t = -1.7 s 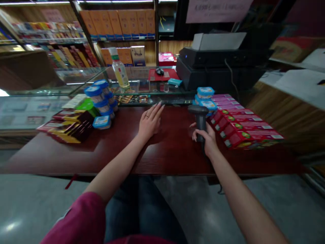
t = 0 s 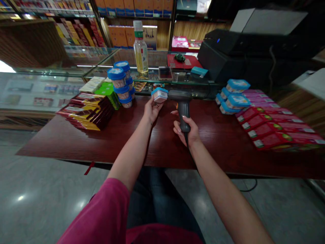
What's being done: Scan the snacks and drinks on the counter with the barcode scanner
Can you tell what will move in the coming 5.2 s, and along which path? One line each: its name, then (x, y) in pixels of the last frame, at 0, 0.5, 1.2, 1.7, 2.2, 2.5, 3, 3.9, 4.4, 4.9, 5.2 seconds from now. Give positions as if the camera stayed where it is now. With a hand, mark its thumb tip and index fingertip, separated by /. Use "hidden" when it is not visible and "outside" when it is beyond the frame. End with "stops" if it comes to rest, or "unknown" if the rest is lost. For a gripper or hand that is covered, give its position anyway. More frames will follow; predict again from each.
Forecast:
black handheld barcode scanner: (183, 107) (178, 109) (202, 105) (278, 117) (279, 121) (286, 120) (274, 115) (161, 108) (168, 107) (164, 111) (164, 111)
rectangular snack tub with light blue lid: (160, 95) (157, 98) (163, 97) (212, 98) (245, 93) (252, 94) (246, 95) stops
round snack cup with blue lid: (117, 77) (117, 77) (117, 77) (117, 77) (117, 77) (117, 77) (117, 77) (118, 78) (141, 81) (150, 99) (150, 99)
left hand: (153, 96)/(157, 94) (151, 97)/(155, 96) (157, 96)/(159, 95) (210, 96)/(211, 94) (251, 100)/(258, 93) (248, 101)/(261, 93) (244, 104)/(254, 93) (128, 81)/(108, 72) (147, 87)/(131, 74) (144, 93)/(150, 96) (145, 94)/(152, 94)
right hand: (182, 117)/(176, 113) (176, 119)/(174, 117) (197, 114)/(196, 113) (255, 121)/(275, 117) (258, 122)/(276, 121) (258, 123)/(279, 118) (252, 121)/(269, 115) (157, 118)/(159, 116) (164, 115)/(166, 115) (161, 121)/(163, 120) (160, 121)/(162, 115)

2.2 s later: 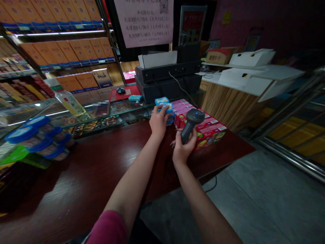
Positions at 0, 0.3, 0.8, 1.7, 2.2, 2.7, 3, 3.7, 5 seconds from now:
black handheld barcode scanner: (191, 124) (191, 123) (183, 122) (85, 152) (92, 149) (85, 156) (85, 156) (125, 141) (194, 134)
round snack cup with blue lid: (24, 137) (24, 137) (24, 137) (30, 137) (55, 134) (85, 142) (86, 142) (94, 142) (172, 128)
left hand: (170, 113)/(171, 107) (167, 115)/(170, 108) (164, 119)/(166, 109) (49, 135)/(18, 134) (67, 136)/(45, 129) (76, 139)/(87, 138) (79, 139)/(88, 136) (89, 140)/(92, 133) (171, 131)/(169, 123)
right hand: (177, 131)/(192, 124) (175, 133)/(189, 122) (171, 133)/(182, 122) (79, 167)/(88, 161) (88, 159)/(96, 157) (81, 170)/(89, 165) (80, 170)/(88, 159) (122, 152)/(128, 148) (181, 145)/(190, 137)

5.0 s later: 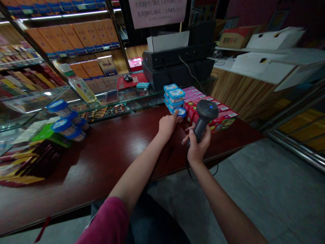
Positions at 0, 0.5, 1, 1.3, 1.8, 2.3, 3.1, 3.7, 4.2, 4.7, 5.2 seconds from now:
black handheld barcode scanner: (204, 119) (168, 124) (103, 135) (104, 134) (107, 134) (104, 136) (116, 129) (202, 118) (198, 117) (182, 118) (116, 127)
round snack cup with blue lid: (64, 127) (64, 127) (68, 126) (70, 123) (94, 126) (96, 125) (97, 127) (174, 108) (182, 106) stops
left hand: (179, 117)/(177, 110) (121, 128)/(119, 117) (78, 129)/(59, 124) (78, 126)/(63, 119) (91, 125)/(93, 123) (90, 125)/(92, 122) (94, 126)/(92, 123) (173, 113)/(169, 104) (180, 111)/(180, 101) (152, 123)/(147, 110) (86, 137)/(69, 129)
right hand: (190, 129)/(200, 122) (162, 134)/(166, 131) (99, 143)/(108, 139) (104, 147)/(110, 144) (105, 148)/(113, 145) (101, 149)/(109, 147) (112, 143)/(119, 139) (185, 128)/(199, 120) (185, 127)/(197, 119) (173, 132)/(178, 126) (113, 138)/(120, 133)

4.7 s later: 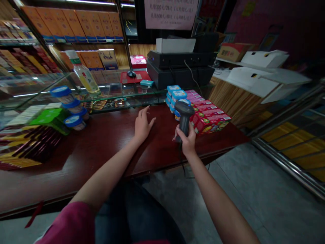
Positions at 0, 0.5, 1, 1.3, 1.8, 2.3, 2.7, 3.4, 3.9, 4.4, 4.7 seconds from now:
black handheld barcode scanner: (184, 116) (122, 118) (116, 121) (113, 123) (115, 122) (116, 122) (124, 117) (203, 117) (202, 117) (160, 115) (112, 116)
round snack cup with blue lid: (76, 123) (76, 122) (98, 121) (101, 120) (105, 120) (104, 119) (105, 120) (182, 91) (188, 95) stops
left hand: (154, 119)/(151, 106) (86, 126)/(70, 116) (93, 121)/(93, 116) (98, 120)/(98, 115) (100, 122)/(100, 116) (99, 122)/(100, 116) (100, 121)/(100, 116) (177, 93)/(180, 86) (186, 98)/(193, 89) (112, 114)/(108, 103) (73, 109)/(53, 101)
right hand: (175, 127)/(180, 123) (118, 128)/(124, 125) (113, 130)/(118, 128) (111, 134)/(116, 131) (113, 132)/(117, 130) (115, 131)/(119, 130) (121, 127)/(126, 125) (190, 125)/(202, 120) (189, 125)/(200, 120) (152, 128)/(163, 116) (110, 129)/(114, 116)

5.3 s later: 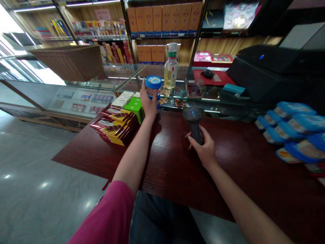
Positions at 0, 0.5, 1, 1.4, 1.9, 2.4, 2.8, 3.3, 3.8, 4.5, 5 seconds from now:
black handheld barcode scanner: (194, 122) (201, 124) (198, 126) (198, 126) (235, 134) outside outside (251, 154) (192, 129) (206, 127) (204, 127)
round snack cup with blue lid: (153, 86) (179, 110) (177, 109) (177, 109) (192, 119) (287, 174) (314, 174) (319, 177) stops
round snack cup with blue lid: (156, 98) (156, 98) (156, 98) (156, 98) (156, 98) (156, 98) (156, 98) (156, 98) (153, 98) (176, 111) (177, 114)
left hand: (158, 86)/(143, 76) (176, 108)/(179, 108) (175, 106)/(177, 110) (173, 108)/(178, 109) (194, 122)/(190, 112) (278, 181)/(288, 169) (308, 178)/(318, 171) (186, 120)/(186, 106) (158, 102)/(156, 95) (175, 110)/(172, 106) (176, 113)/(173, 108)
right hand: (187, 135)/(193, 125) (194, 136)/(199, 133) (191, 136)/(196, 135) (192, 136)/(195, 133) (224, 148)/(229, 142) outside outside (244, 172)/(241, 163) (189, 142)/(190, 139) (203, 135)/(205, 137) (202, 135)/(202, 139)

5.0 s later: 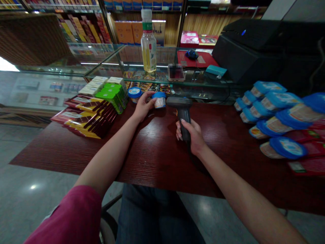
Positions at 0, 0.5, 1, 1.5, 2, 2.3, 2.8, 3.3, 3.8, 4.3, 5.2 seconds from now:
black handheld barcode scanner: (182, 112) (185, 112) (299, 150) outside outside (247, 125) (178, 112) (175, 117) (182, 114) (181, 114) outside
round snack cup with blue lid: (159, 100) (160, 101) (233, 127) (321, 138) (305, 143) stops
round snack cup with blue lid: (135, 94) (135, 94) (135, 94) (135, 94) (135, 94) (135, 94) (136, 93) (148, 97) (153, 100) (154, 101) (314, 136)
left hand: (157, 99)/(155, 94) (157, 99)/(155, 94) (234, 129)/(231, 119) (315, 146)/outside (301, 152)/outside (189, 112)/(194, 98) (144, 101)/(140, 90) (145, 95)/(143, 92) (149, 99)/(148, 94) (150, 101)/(150, 95) (321, 140)/(314, 122)
right hand: (180, 119)/(182, 124) (181, 119)/(184, 122) (270, 162)/(273, 157) outside (320, 177)/outside (227, 145)/(238, 132) (174, 124)/(177, 118) (171, 129)/(175, 127) (178, 124)/(181, 126) (176, 125)/(180, 124) (324, 193)/outside

